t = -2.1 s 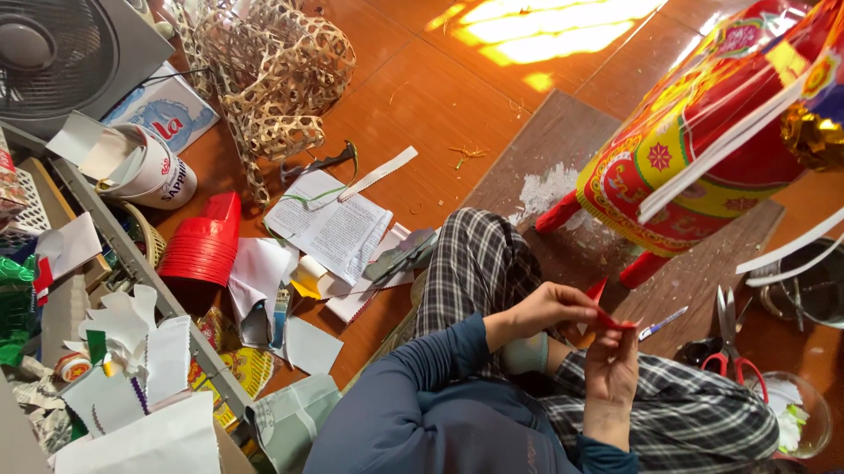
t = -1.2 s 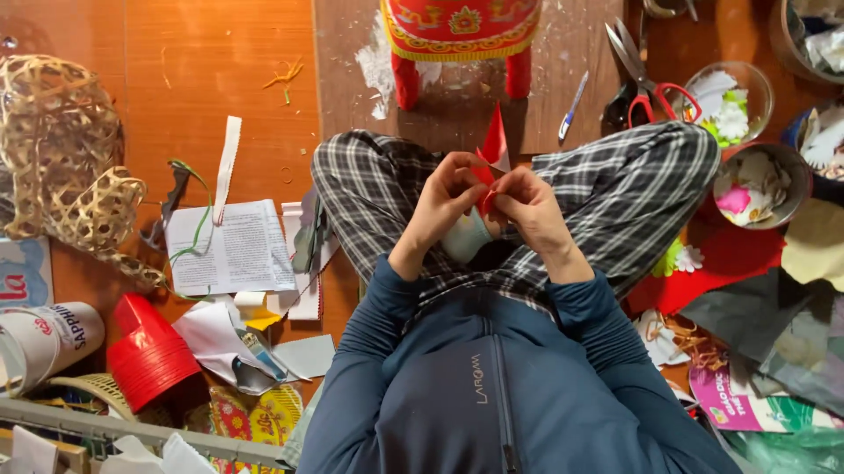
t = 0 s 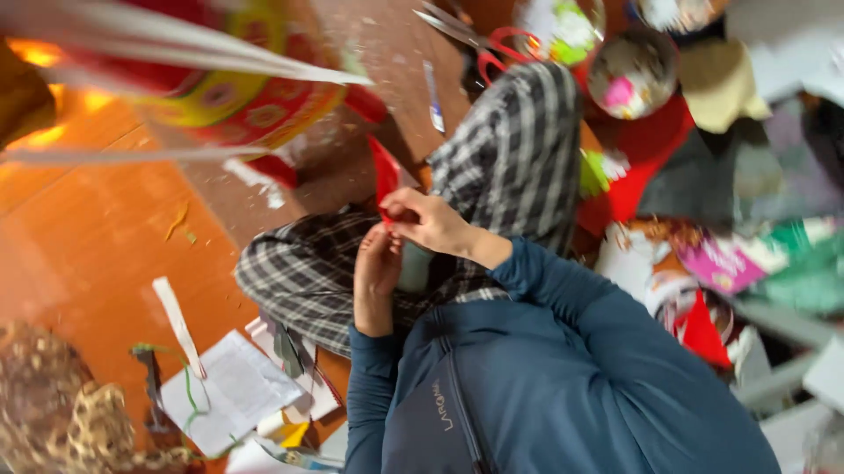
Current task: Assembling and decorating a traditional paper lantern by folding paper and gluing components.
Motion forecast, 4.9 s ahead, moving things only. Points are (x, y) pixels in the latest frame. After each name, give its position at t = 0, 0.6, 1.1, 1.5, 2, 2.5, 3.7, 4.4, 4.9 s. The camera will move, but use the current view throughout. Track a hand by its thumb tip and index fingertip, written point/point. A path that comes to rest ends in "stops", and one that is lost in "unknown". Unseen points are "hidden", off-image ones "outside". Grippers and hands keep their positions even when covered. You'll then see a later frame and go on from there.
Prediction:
folded red paper cone: (386, 208) (420, 196) (425, 200) (422, 201) (409, 208) (367, 193) (337, 180) (330, 192) (330, 192)
folded red paper cone: (388, 166) (388, 166) (388, 166) (388, 166) (388, 166) (388, 166) (388, 166) (393, 154) (419, 170)
small cream stapler: hidden hidden hidden (604, 172) (592, 158) (461, 172) (413, 188) (447, 191) (459, 191)
left hand: (386, 229)/(389, 225) (390, 218)/(394, 218) (393, 218)/(399, 220) (392, 217)/(397, 219) (391, 219)/(396, 220) (376, 209)/(375, 208) (347, 205)/(343, 193) (399, 168)/(393, 165) (403, 177)/(401, 182)
right hand: (391, 227)/(385, 203) (612, 175)/(603, 159) (635, 163)/(640, 154) (592, 167)/(596, 160) (588, 165)/(613, 140) (462, 154)/(450, 152) (408, 167)/(396, 157) (424, 165)/(427, 168) (426, 156)/(430, 150)

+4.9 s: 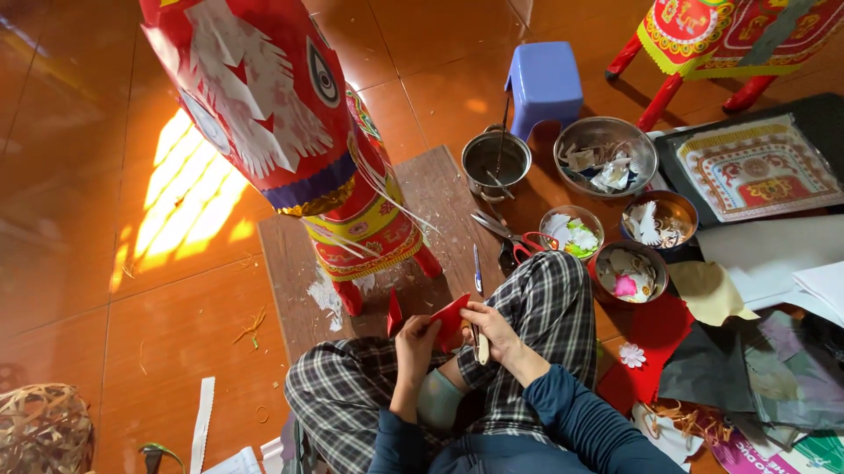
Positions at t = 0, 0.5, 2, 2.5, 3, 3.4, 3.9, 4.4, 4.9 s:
folded red paper cone: (450, 321) (446, 321) (443, 313) (419, 324) (442, 327) (445, 328) (446, 330) (446, 348) (448, 349)
small cream stapler: (480, 342) (478, 346) hidden (439, 324) (445, 330) (448, 329) (459, 314) (469, 299) (474, 297)
left hand: (438, 320)/(436, 324) (427, 317)/(435, 321) (438, 331)/(442, 335) (407, 340)/(410, 341) (421, 337)/(422, 333) (423, 339)/(424, 334) (428, 350)/(426, 327) (441, 365)/(441, 358) (443, 335)/(445, 336)
right hand: (457, 310)/(461, 306) (458, 310)/(461, 310) (439, 334)/(437, 316) (444, 311)/(437, 305) (427, 341)/(429, 332) (428, 336)/(431, 334) (430, 339)/(436, 339) (449, 317)/(466, 299) (451, 318)/(467, 300)

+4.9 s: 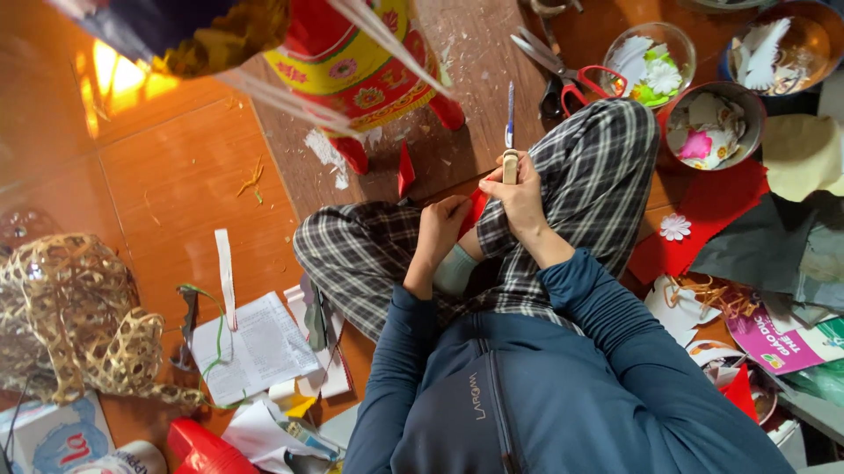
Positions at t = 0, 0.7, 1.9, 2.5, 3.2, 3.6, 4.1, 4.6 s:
folded red paper cone: (475, 208) (433, 202) hidden (440, 210) (450, 249) (443, 236) (427, 209) (425, 212)
small cream stapler: (509, 167) (530, 73) (507, 130) stops
left hand: (468, 202)/(471, 202) (425, 195)/(435, 198) (431, 206)/(435, 196) (431, 221)/(436, 208) (444, 247)/(459, 250) (433, 243)/(444, 240) (422, 218)/(431, 215) (421, 221)/(431, 219)
right hand: (478, 183)/(501, 160) (499, 99)/(515, 85) outside (505, 24)/(517, 6) (468, 253)/(456, 252) (470, 224)/(473, 225) (636, 144)/(639, 144) (697, 160)/(699, 154)

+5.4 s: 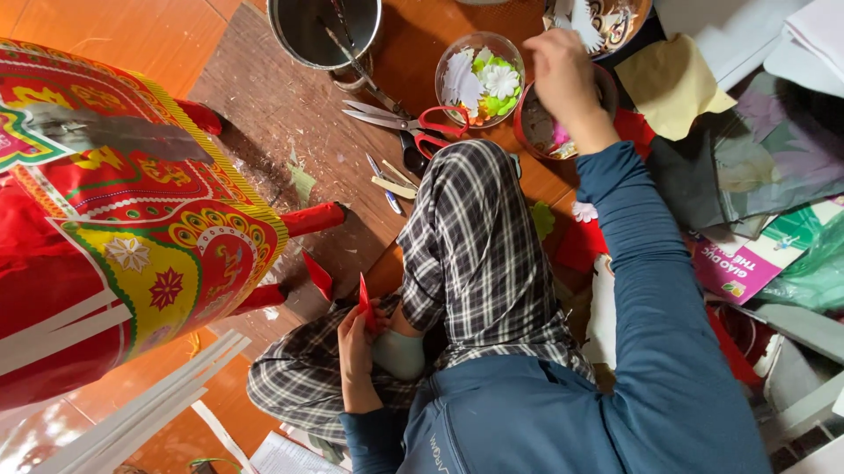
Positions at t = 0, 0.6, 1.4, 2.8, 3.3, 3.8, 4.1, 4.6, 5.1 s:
folded red paper cone: (365, 300) (364, 301) (364, 303) (276, 330) (287, 330) (269, 344) (267, 348) (245, 370) (281, 333)
small gold paper decoration: hidden hidden hidden (334, 276) (320, 292) (313, 297) (319, 287) (314, 304) (316, 303)
left hand: (363, 313)/(375, 300) (364, 313)/(376, 300) (365, 314)/(376, 301) (318, 314)/(308, 299) (326, 311)/(322, 293) (305, 318)/(301, 305) (313, 320)/(304, 308) (291, 330)/(290, 320) (326, 313)/(316, 299)
right hand: (539, 50)/(523, 46) (481, 69)/(462, 63) (472, 79)/(456, 71) (332, 281)/(333, 277) (318, 298)/(312, 295) (315, 297)/(309, 296) (319, 287)/(310, 284) (327, 304)/(295, 299) (313, 300)/(311, 297)

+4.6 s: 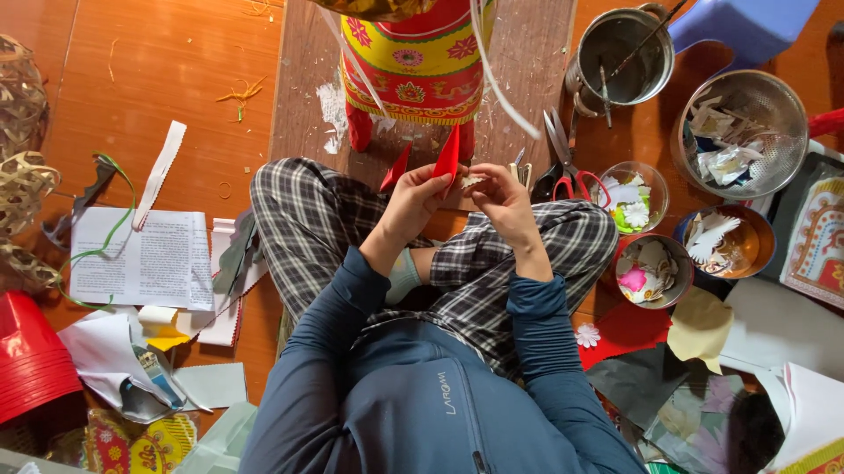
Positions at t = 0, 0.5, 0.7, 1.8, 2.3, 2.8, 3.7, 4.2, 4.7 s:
folded red paper cone: (397, 169) (397, 169) (397, 169) (397, 169) (397, 169) (397, 169) (434, 183) (463, 203) (457, 209)
folded red paper cone: (447, 158) (465, 170) (472, 173) (474, 187) (492, 188) (496, 209) (492, 203) stops
small gold paper decoration: (470, 182) (481, 184) (492, 181) hidden hidden hidden hidden hidden hidden
left hand: (456, 175)/(458, 169) (469, 196)/(463, 180) (475, 201)/(463, 179) (467, 199)/(467, 194) (480, 202)/(482, 197) (502, 222)/(492, 207) (430, 186)/(431, 181) (467, 209)/(476, 203) (470, 217)/(477, 205)
right hand: (472, 193)/(471, 164) (483, 181)/(486, 178) (478, 180)/(482, 176) (488, 178)/(518, 143) (510, 183)/(541, 148) (544, 181)/(570, 160) (516, 187)/(533, 161) (482, 217)/(486, 200) (482, 212)/(482, 209)

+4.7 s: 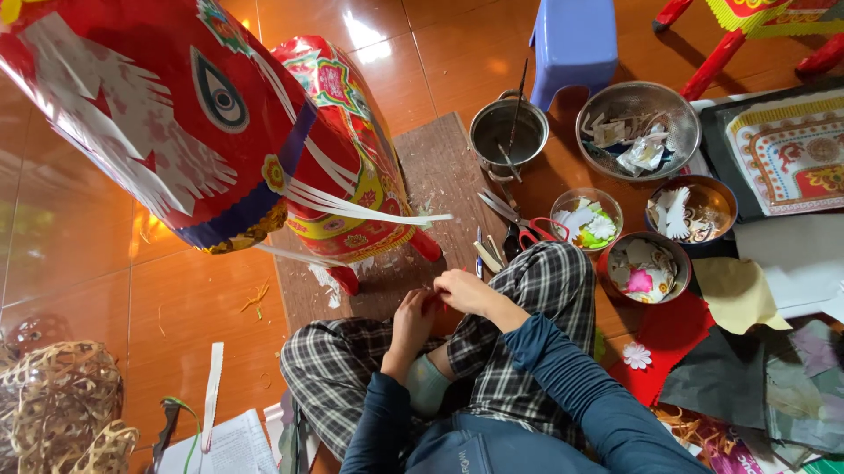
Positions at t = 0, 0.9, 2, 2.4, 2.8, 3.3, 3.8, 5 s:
folded red paper cone: (431, 303) (429, 303) (430, 296) (418, 320) (414, 351) (407, 359) (402, 348) (393, 302)
left hand: (433, 306)/(433, 294) (423, 313)/(423, 306) (421, 308)/(422, 302) (413, 330)/(424, 333) (412, 350)/(422, 362) (403, 364)/(410, 374) (397, 357)/(406, 358) (402, 314)/(418, 310)
right hand: (442, 296)/(441, 294) (470, 155)/(487, 136) (460, 189)/(460, 177) (436, 331)/(423, 329) (429, 353)/(423, 356) (434, 355)/(423, 356) (422, 340)/(423, 340) (425, 300)/(412, 276)

